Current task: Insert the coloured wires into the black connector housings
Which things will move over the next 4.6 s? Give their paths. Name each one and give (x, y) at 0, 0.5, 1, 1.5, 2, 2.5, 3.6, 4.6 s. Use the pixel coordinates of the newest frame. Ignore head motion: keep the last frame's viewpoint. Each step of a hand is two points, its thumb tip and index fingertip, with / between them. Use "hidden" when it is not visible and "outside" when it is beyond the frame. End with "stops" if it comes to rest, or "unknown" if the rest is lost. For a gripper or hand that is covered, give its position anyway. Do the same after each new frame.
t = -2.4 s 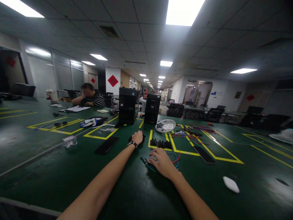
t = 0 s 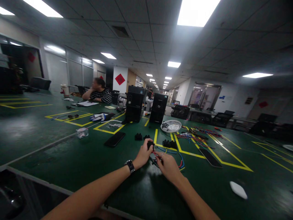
black connector housing: (151, 145) (147, 144) (143, 127) (157, 139) hidden hidden hidden hidden
black connector housing: (166, 143) (166, 143) (166, 143) (166, 143) (167, 143) (165, 141) (158, 146) (157, 145)
red wire: (158, 155) (151, 156) (189, 157) (175, 153) (179, 153) (166, 156) hidden (177, 153)
left hand: (153, 145)/(153, 142) (146, 137)/(149, 139) (139, 120)/(143, 122) (159, 133)/(158, 131) (169, 143)/(167, 139) (169, 147)/(164, 137) (159, 154)/(159, 140) (159, 148)/(159, 141)
right hand: (157, 158)/(153, 152) (155, 157)/(153, 162) (165, 152)/(164, 152) (160, 167)/(159, 163) (163, 156)/(162, 157) (172, 147)/(169, 146) (164, 152)/(160, 147) (162, 154)/(158, 149)

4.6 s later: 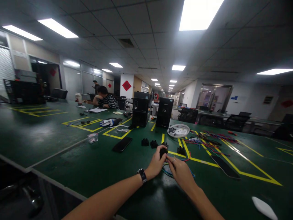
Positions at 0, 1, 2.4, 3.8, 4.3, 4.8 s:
black connector housing: (163, 152) (151, 130) hidden hidden hidden hidden
black connector housing: (181, 151) (181, 151) (183, 149) (161, 149) stops
red wire: (185, 160) (175, 165) (184, 161) stops
left hand: (166, 154)/(166, 147) (149, 123)/(152, 123) (187, 148)/(185, 145) (169, 157)/(162, 145) (164, 149)/(164, 145) (158, 142)/(163, 143)
right hand: (169, 161)/(164, 156) (177, 157)/(175, 156) (191, 153)/(187, 154) (172, 159)/(170, 158) (171, 161)/(169, 159) (169, 161)/(167, 166)

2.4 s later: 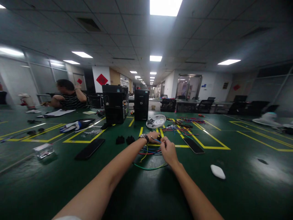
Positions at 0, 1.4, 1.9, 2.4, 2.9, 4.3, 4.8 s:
black connector housing: (158, 139) (129, 145) (130, 144) (128, 145) (122, 126) (160, 140) (160, 140)
left hand: (162, 137)/(160, 134) (140, 151)/(134, 140) (136, 144)/(136, 139) (128, 138)/(134, 138) (123, 118)/(129, 120) (159, 131)/(157, 131) (127, 137)/(127, 135)
right hand: (162, 142)/(159, 143) (144, 152)/(142, 151) (142, 154)/(141, 153) (140, 155)/(140, 160) (147, 151)/(147, 153) (150, 157)/(147, 152) (151, 154)/(147, 152)

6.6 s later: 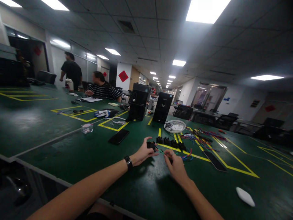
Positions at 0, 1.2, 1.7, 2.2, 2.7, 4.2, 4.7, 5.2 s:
black connector housing: (152, 146) (151, 147) (150, 145) (149, 144) (150, 144) (151, 142) (147, 131) (149, 136)
green wire: (163, 153) (161, 157) (161, 157) (160, 158) (160, 157) (156, 165) (159, 160) (161, 165)
left hand: (155, 152)/(152, 138) (154, 144)/(152, 142) (150, 139)/(150, 139) (149, 140)/(148, 138) (150, 143)/(148, 138) (151, 137)/(151, 136) (145, 124)/(148, 126) (153, 128)/(153, 129)
right hand: (165, 156)/(164, 154) (161, 160)/(159, 159) (161, 159)/(159, 158) (161, 160)/(159, 158) (161, 159)/(159, 157) (158, 161)/(153, 166) (160, 161)/(159, 165) (172, 159)/(170, 156)

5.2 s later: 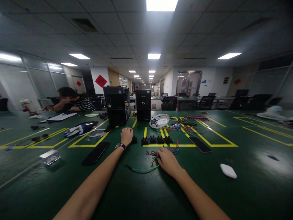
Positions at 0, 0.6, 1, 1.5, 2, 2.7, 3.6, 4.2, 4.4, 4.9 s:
black connector housing: (145, 141) (140, 141) (135, 155) (142, 153) (141, 153) (139, 156) (137, 135) (142, 138) (143, 138) hidden
blue wire: (168, 155) (172, 154) (175, 154) (170, 156) (168, 154) (167, 153) (169, 158) (150, 179) stops
left hand: (135, 131)/(135, 132) (145, 147)/(142, 138) (141, 161)/(133, 149) (139, 150)/(140, 146) (139, 149)/(140, 146) (139, 154)/(143, 152) (131, 126)/(135, 129) (146, 133)/(145, 132) (145, 133)/(144, 133) (153, 140)/(153, 135)
right hand: (158, 158)/(156, 155) (153, 161)/(151, 159) (155, 153)/(153, 153) (143, 157)/(147, 158) (143, 156)/(148, 159) (140, 164)/(143, 175) (141, 169)/(145, 175) (157, 158)/(156, 157) (157, 157)/(156, 158) (162, 145)/(160, 145)

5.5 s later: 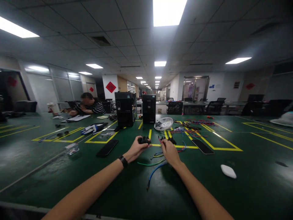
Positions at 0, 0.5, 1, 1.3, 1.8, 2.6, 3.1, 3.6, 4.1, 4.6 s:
black connector housing: (144, 141) (141, 147) (141, 145) (141, 146) (140, 148) (139, 138) (151, 134) (154, 137) (156, 140) hidden
black connector housing: (163, 141) (163, 141) (163, 141) (163, 141) (163, 141) (163, 141) (163, 141) (163, 141) (163, 141) (163, 133)
red wire: (179, 150) (171, 156) (172, 155) (173, 156) (172, 155) (170, 154) (151, 168) stops
left hand: (149, 144)/(143, 138) (140, 148)/(140, 141) (143, 150)/(142, 141) (143, 150)/(142, 141) (146, 151)/(142, 143) (130, 131)/(134, 130) (151, 127)/(152, 129) (158, 131)/(156, 130) (162, 133)/(161, 132) (166, 138)/(163, 132)
right hand: (162, 143)/(160, 144) (153, 153)/(147, 147) (153, 155)/(147, 150) (153, 156)/(147, 151) (151, 160)/(144, 155) (148, 155)/(147, 157) (157, 153)/(156, 153) (160, 157)/(157, 155) (160, 150)/(158, 151) (173, 139)/(171, 138)

